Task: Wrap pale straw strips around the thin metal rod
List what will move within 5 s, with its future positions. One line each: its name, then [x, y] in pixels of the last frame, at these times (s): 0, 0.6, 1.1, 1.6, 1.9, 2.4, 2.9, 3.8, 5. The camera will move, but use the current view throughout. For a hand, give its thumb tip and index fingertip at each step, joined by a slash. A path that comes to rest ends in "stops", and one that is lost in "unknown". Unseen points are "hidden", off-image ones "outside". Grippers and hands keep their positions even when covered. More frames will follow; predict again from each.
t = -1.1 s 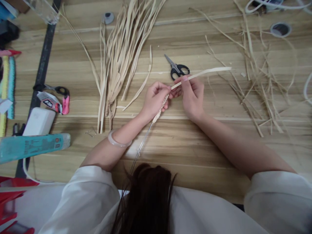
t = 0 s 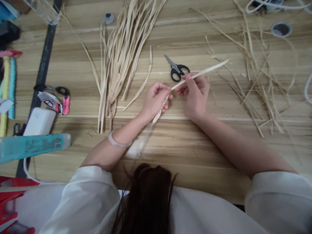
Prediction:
pale straw strip: [200, 73] [202, 72] [199, 74] [200, 72] [202, 66] [194, 65] [199, 67] [186, 91] [190, 89]
right hand: [189, 74]/[185, 79] [192, 75]/[181, 81] [187, 75]/[191, 71] [186, 74]/[185, 81] [185, 75]/[180, 85] [183, 77]/[185, 79] [189, 73]/[199, 66] [186, 73]/[186, 75] [190, 72]/[195, 68]

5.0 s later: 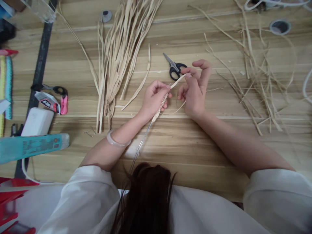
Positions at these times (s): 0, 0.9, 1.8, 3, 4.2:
pale straw strip: [188, 88] [186, 90] [180, 83] [188, 80] [180, 105]
left hand: [171, 86]/[168, 89] [171, 84]/[167, 89] [166, 79]/[166, 83] [170, 80]/[164, 88] [167, 78]/[163, 86]
right hand: [189, 71]/[193, 66] [185, 72]/[182, 75] [172, 82]/[167, 93] [176, 76]/[178, 78] [177, 79]/[172, 77]

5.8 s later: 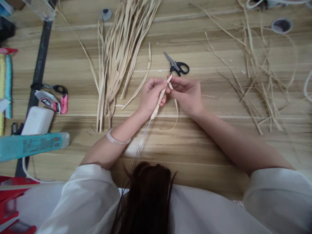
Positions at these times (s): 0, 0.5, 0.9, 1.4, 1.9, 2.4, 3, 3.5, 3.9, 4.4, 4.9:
pale straw strip: [176, 102] [181, 105] [181, 107] [180, 106] [181, 108] stops
left hand: [168, 78]/[164, 87] [169, 79]/[165, 86] [168, 80]/[164, 87] [166, 81]/[165, 87] [163, 82]/[163, 88] [164, 82]/[165, 87] [165, 85]/[163, 88] stops
right hand: [165, 89]/[166, 80] [167, 87]/[166, 81] [164, 90]/[165, 82] [166, 88]/[165, 81] [169, 85]/[169, 84] stops

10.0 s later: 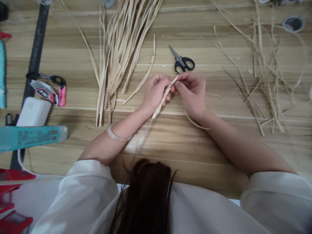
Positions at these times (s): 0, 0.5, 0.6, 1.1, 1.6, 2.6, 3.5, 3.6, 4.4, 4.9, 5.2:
left hand: [171, 81]/[168, 83] [172, 80]/[169, 83] [172, 80]/[169, 83] [171, 79]/[169, 83] [171, 78]/[170, 80] [171, 78]/[171, 78] [170, 78]/[169, 79] [170, 77]/[169, 81] [173, 76]/[167, 83] [170, 77]/[165, 82] [166, 72]/[165, 78]
right hand: [173, 80]/[174, 82] [173, 80]/[175, 82] [173, 81]/[178, 80] [173, 81]/[177, 79] [173, 83]/[175, 82] [173, 83]/[173, 83] [175, 83]/[177, 87] [177, 83]/[178, 88] [172, 83]/[170, 85] [173, 84]/[172, 85] [176, 85]/[174, 85]

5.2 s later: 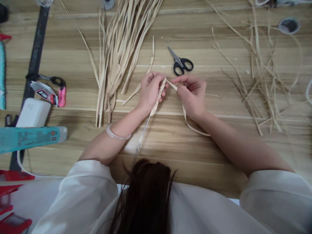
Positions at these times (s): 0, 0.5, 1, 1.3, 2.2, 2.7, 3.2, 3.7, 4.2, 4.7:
left hand: [165, 73]/[165, 78] [166, 74]/[165, 77] [168, 73]/[166, 76] [166, 76]/[165, 76] [166, 76]/[165, 74] [166, 76]/[165, 73] [163, 72]/[166, 77] [169, 76]/[165, 85] [166, 75]/[166, 84] [171, 74]/[167, 83]
right hand: [175, 86]/[173, 86] [172, 84]/[173, 86] [174, 84]/[173, 87] [176, 87]/[173, 88] [174, 85]/[174, 89] [174, 85]/[174, 89] [175, 87]/[173, 88] [171, 85]/[173, 91] stops

